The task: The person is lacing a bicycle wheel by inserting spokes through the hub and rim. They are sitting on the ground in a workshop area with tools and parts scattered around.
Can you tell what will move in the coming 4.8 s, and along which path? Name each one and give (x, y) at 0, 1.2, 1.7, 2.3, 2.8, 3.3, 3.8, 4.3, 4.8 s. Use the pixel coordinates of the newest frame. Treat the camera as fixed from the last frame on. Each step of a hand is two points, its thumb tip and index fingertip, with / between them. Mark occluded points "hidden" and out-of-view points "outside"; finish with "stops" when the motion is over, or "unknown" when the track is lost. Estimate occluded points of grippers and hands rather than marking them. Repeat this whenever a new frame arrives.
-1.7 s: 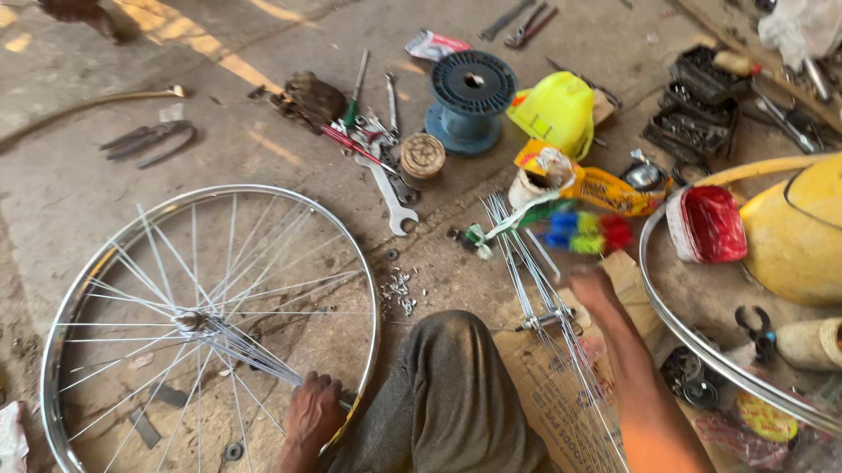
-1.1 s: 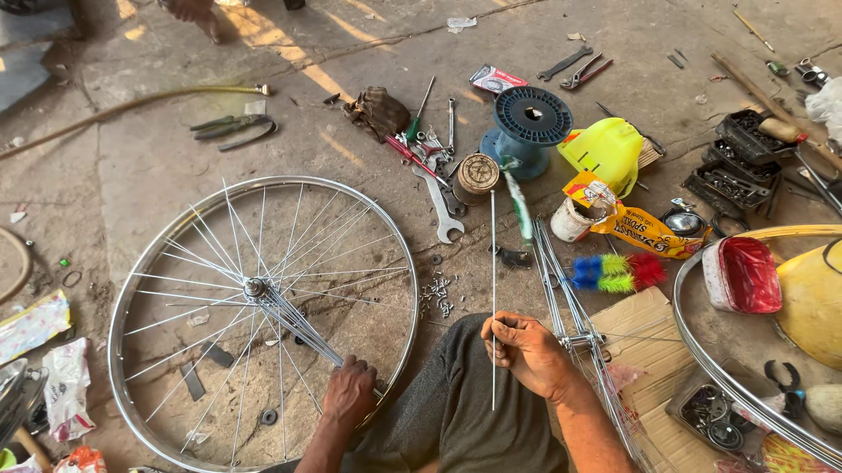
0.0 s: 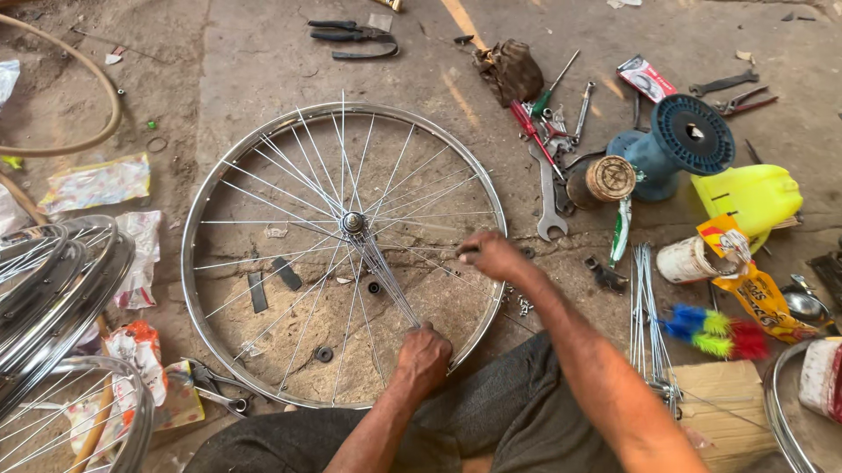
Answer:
single steel spoke: (424, 247) (405, 239) (412, 246) (415, 246) (417, 242) (535, 308) (608, 415) (655, 433) (648, 386)
left hand: (439, 340)/(431, 346) (437, 365)/(431, 366) (445, 367)/(437, 365) (450, 374)/(436, 377) (450, 371)/(437, 373) (460, 362)/(462, 357) (608, 410)/(604, 412) (657, 426)/(652, 420) (664, 413)/(653, 409)
right hand: (446, 257)/(444, 252) (445, 245)/(430, 245) (448, 252)/(441, 244) (459, 252)/(455, 250) (461, 242)/(456, 240) (536, 291)/(524, 285) (625, 450)/(610, 439) (663, 471)/(652, 462) (654, 449)/(643, 445)

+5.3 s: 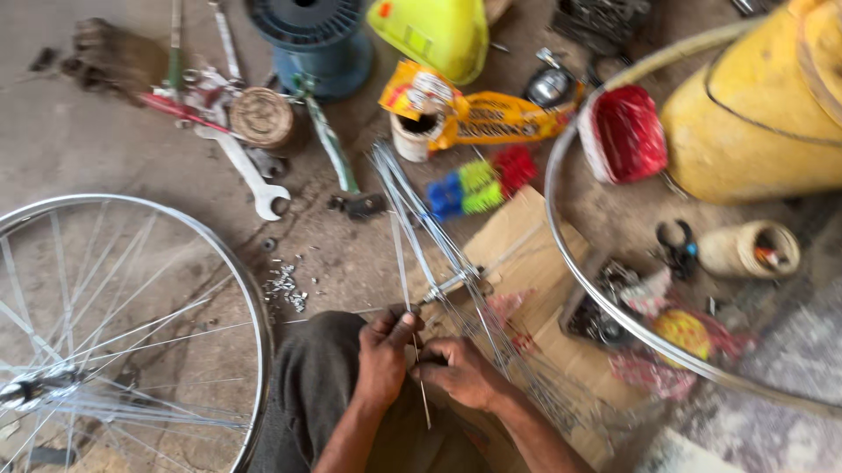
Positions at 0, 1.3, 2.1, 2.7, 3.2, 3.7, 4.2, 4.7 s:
single steel spoke: (410, 322) (292, 379) (280, 456) outside outside outside (260, 465) (272, 454)
left hand: (411, 318)/(418, 320) outside/(307, 459) outside (286, 465)/outside outside outside outside (296, 471)/(302, 468)
right hand: (418, 377)/(424, 373) (388, 411)/(394, 403) outside outside outside (365, 418)/(372, 411) (358, 317)/(356, 309) (362, 294)/(359, 297)

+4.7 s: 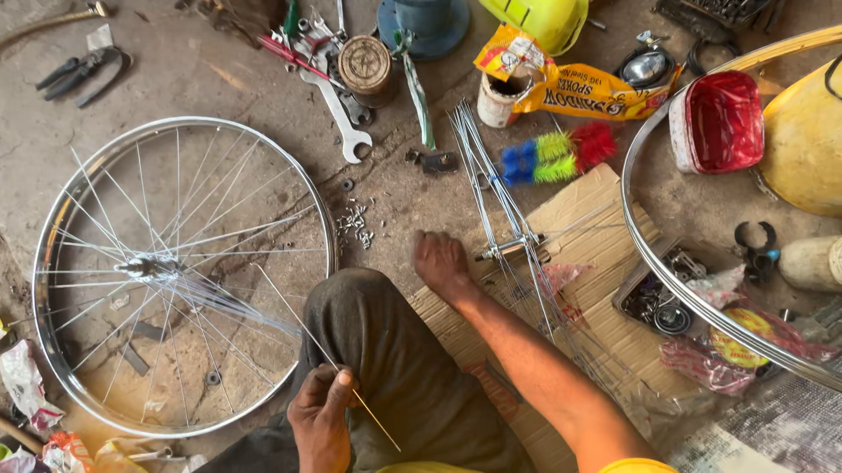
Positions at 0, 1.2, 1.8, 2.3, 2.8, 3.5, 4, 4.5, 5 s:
single steel spoke: (328, 357) (335, 365) (361, 359) (371, 359) (395, 338) (418, 287) (419, 285) (433, 282) (426, 285)
loose wheel hub threaded with spokes: (512, 247) (511, 245) (511, 244) (536, 234) (475, 268) (480, 272) (494, 260) (502, 258) (517, 261)
left hand: (346, 376)/(350, 376) (347, 377)/(355, 378) (371, 373)/(376, 375) (380, 371)/(385, 373) (406, 362)/(406, 366) (431, 313)/(432, 317) (433, 308)/(432, 312) stops
right hand: (425, 239)/(422, 241) (527, 307)/(541, 290) (538, 309)/(549, 295) (559, 305)/(573, 295) (504, 339)/(513, 321) (517, 295)/(528, 294) (495, 214)/(506, 219) (493, 325)/(526, 310) (540, 323)/(556, 316)

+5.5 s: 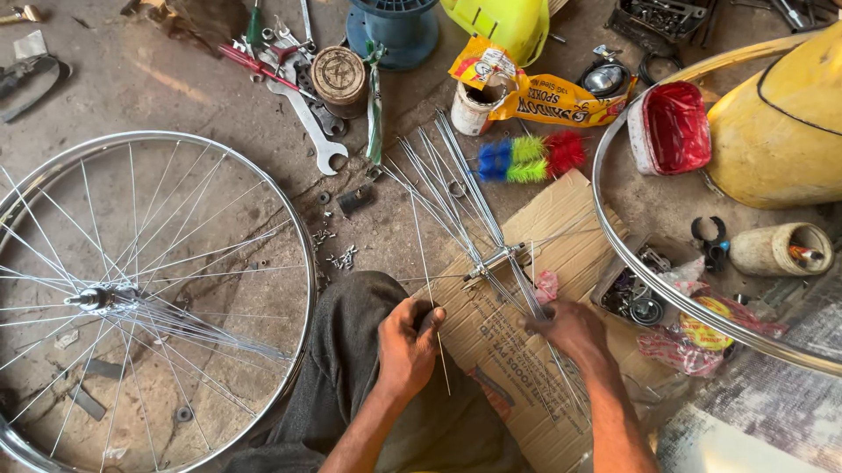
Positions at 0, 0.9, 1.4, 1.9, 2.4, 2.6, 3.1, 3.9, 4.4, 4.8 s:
partly laced bicycle wheel: (117, 298) (117, 298) (117, 298) (117, 298) (117, 298) (117, 298) (117, 298) (126, 293) (140, 288) (145, 287)
single steel spoke: (430, 294) (427, 288) (431, 286) (422, 265) hidden hidden hidden hidden hidden hidden
loose wheel hub threaded with spokes: (495, 261) (481, 260) (470, 262) (472, 241) stops
left hand: (442, 309)/(436, 311) (439, 305)/(433, 308) (439, 298)/(438, 300) (437, 279)/(428, 275) (449, 287)/(445, 286) (430, 286)/(431, 284) (248, 352)/(252, 350) (69, 334)/(43, 337) outside (117, 369)/(123, 371)
right hand: (521, 322)/(547, 309) (458, 215)/(464, 205) (464, 209)/(479, 197) (446, 327)/(447, 326) (493, 229)/(491, 233) (432, 284)/(427, 281) (275, 329)/(277, 325) (220, 332)/(243, 313) (241, 325)/(262, 315) (242, 332)/(259, 306)

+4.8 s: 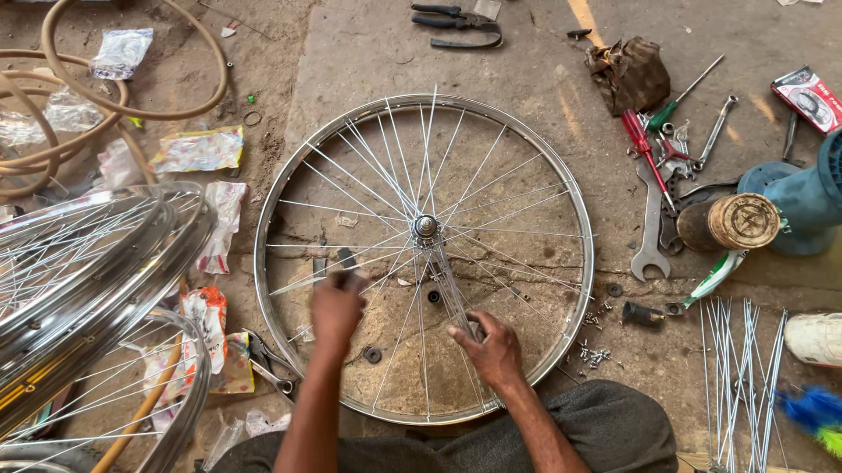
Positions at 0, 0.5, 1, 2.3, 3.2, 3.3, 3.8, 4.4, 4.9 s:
left hand: (364, 280)/(358, 281) (438, 304)/(438, 298) (439, 301)/(436, 301) (449, 301)/(453, 300) (447, 307)/(447, 316) (445, 308)/(447, 318) (449, 314)/(455, 317) (439, 304)/(447, 309) (442, 308)/(443, 306)
right hand: (453, 331)/(470, 318) (453, 332)/(469, 309) (458, 321)/(467, 320) (469, 303)/(470, 298) (459, 312)/(466, 321) (496, 293)/(507, 296) (463, 302)/(456, 308) (495, 296)/(503, 296) (531, 284)/(545, 274)

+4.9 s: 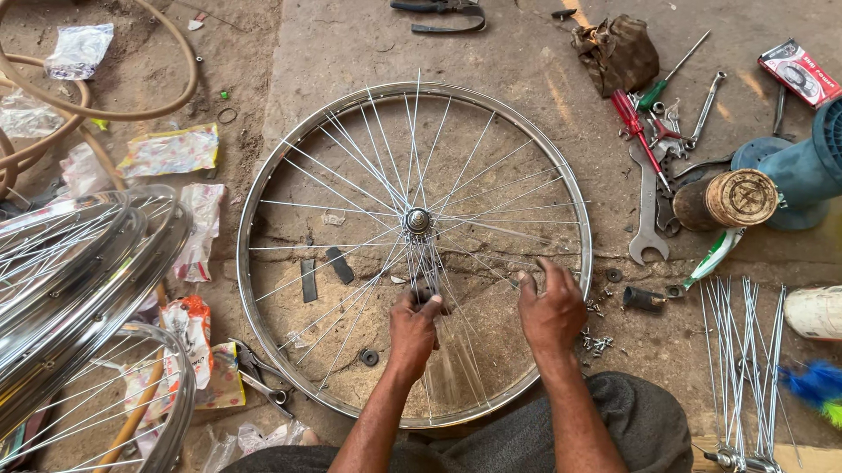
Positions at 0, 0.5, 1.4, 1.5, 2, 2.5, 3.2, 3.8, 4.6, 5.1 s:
left hand: (436, 302)/(437, 300) (439, 306)/(440, 297) (421, 296)/(418, 304) (412, 293)/(408, 305) (418, 299)/(416, 308) (428, 295)/(425, 294) (434, 305)/(437, 308) (417, 304)/(419, 311) (390, 303)/(384, 297) (389, 296)/(385, 295)
right hand: (526, 272)/(539, 261) (457, 315)/(457, 312) (440, 266)/(436, 263) (438, 252)/(429, 247) (435, 252)/(432, 259) (464, 305)/(474, 320) (445, 305)/(443, 305) (445, 295)/(440, 303) (441, 300)/(443, 303) (441, 301)/(444, 302)

